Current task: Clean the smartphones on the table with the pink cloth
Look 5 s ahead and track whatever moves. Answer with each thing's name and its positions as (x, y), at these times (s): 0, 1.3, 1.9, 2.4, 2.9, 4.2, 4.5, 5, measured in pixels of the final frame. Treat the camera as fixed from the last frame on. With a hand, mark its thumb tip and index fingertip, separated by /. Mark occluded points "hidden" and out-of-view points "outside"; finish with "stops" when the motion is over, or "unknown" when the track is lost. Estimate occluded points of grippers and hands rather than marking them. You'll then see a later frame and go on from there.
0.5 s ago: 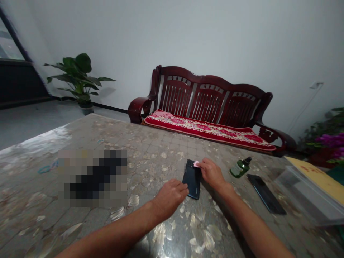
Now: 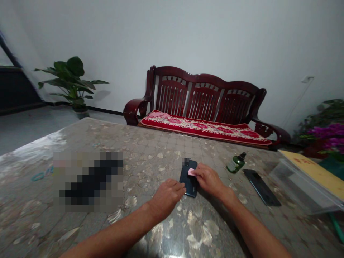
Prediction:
small pink cloth: (192, 172) (206, 167) (205, 168) (193, 174) (188, 172) (191, 172) (195, 172) (196, 172)
left hand: (181, 193)/(185, 192) (175, 173)/(189, 163) (174, 187)/(179, 169) (172, 186)/(176, 166) stops
right hand: (197, 175)/(190, 177) (208, 167)/(204, 164) (206, 170)/(201, 168) (196, 176)/(190, 175) (193, 173)/(187, 173) (194, 176)/(188, 175) (198, 176)/(192, 174) (199, 176)/(193, 174)

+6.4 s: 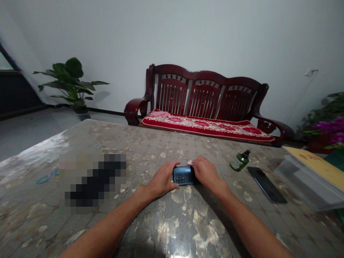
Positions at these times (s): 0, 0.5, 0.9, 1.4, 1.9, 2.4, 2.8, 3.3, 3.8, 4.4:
small pink cloth: (190, 163) (194, 163) (193, 163) (184, 167) (194, 167) (183, 167) (175, 169) (191, 177) stops
left hand: (176, 186)/(180, 165) (176, 187)/(180, 163) (176, 186)/(180, 162) (176, 187)/(179, 162) (176, 186)/(179, 162) (176, 187)/(178, 160) (176, 187)/(176, 158) (177, 186)/(178, 160) (176, 185)/(178, 161) (175, 184)/(178, 163)
right hand: (194, 164)/(192, 168) (196, 165)/(194, 169) (198, 166)/(195, 169) (189, 171)/(184, 169) (198, 170)/(194, 171) (187, 170)/(183, 172) (179, 172)/(175, 174) (195, 180)/(189, 182) (196, 182)/(190, 181) (199, 181)/(192, 180)

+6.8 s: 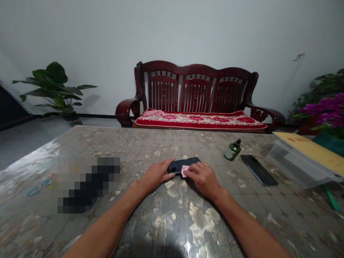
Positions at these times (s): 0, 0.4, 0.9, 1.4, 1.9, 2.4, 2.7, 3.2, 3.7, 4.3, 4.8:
small pink cloth: (185, 171) (199, 164) (198, 166) (197, 165) (196, 165) (188, 165) (185, 162) (196, 162) (201, 164) (189, 165) (185, 168)
left hand: (173, 175)/(175, 161) (172, 177)/(175, 163) (174, 180)/(174, 160) (175, 182)/(175, 159) (174, 181)/(175, 159) (174, 181)/(175, 159) (176, 183)/(174, 158) (174, 181)/(175, 158) (173, 179)/(175, 160) stops
right hand: (189, 173)/(186, 174) (205, 166)/(198, 166) (203, 169)/(197, 169) (201, 168)/(196, 167) (199, 167)/(194, 167) (193, 165)/(189, 167) (187, 163)/(184, 166) (198, 163)/(197, 167) (203, 166)/(203, 171) (191, 168)/(189, 170) (189, 169)/(185, 170)

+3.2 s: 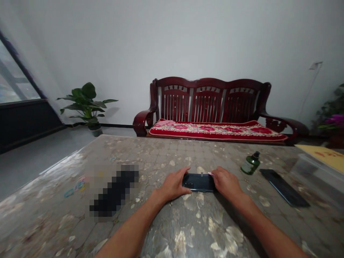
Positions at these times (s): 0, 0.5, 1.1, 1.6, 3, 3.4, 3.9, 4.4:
small pink cloth: (211, 173) (217, 177) (205, 177) (201, 180) (223, 170) (222, 170) (221, 170) (215, 173)
left hand: (190, 193)/(190, 168) (189, 191)/(190, 170) (189, 191)/(189, 169) (188, 190)/(188, 170) (194, 192)/(206, 178) (188, 177)/(204, 169) (192, 186)/(192, 173) (185, 198)/(188, 173)
right hand: (214, 175)/(213, 179) (219, 178)/(219, 185) (207, 180)/(205, 182) (206, 181)/(201, 182) (225, 167)/(221, 166) (225, 167)/(221, 166) (224, 167)/(220, 165) (215, 175)/(210, 172)

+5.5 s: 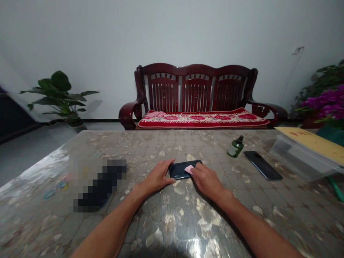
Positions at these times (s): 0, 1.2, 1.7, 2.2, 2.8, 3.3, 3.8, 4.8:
small pink cloth: (189, 169) (184, 170) (204, 164) (204, 160) (196, 159) (184, 161) (178, 167) (198, 169)
right hand: (194, 172)/(189, 171) (188, 175)/(185, 173) (206, 165)/(200, 165) (206, 162)/(203, 164) (199, 161)/(197, 164) (188, 163)/(184, 164) (183, 171)/(178, 172) (205, 172)/(199, 172)

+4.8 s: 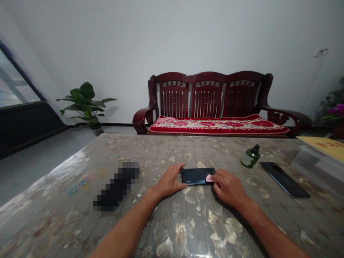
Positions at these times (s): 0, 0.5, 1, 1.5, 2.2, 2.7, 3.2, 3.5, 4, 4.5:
small pink cloth: (209, 178) (213, 177) (213, 173) (213, 174) (212, 174) (212, 174) (211, 169) (214, 166) (218, 168) (218, 168)
left hand: (185, 186)/(185, 165) (184, 185)/(186, 165) (184, 185)/(186, 165) (184, 185)/(185, 166) (188, 187)/(192, 170) (185, 188)/(200, 170) (188, 184)/(200, 168) (187, 179)/(198, 164) (188, 179)/(195, 166) (190, 180)/(195, 167)
right hand: (217, 181)/(210, 181) (220, 181)/(214, 181) (219, 179)/(212, 177) (219, 180)/(212, 179) (218, 178)/(211, 177) (217, 178)/(211, 177) (217, 174)/(211, 172) (217, 169)/(210, 166) (217, 166)/(212, 169) (216, 167)/(212, 170)

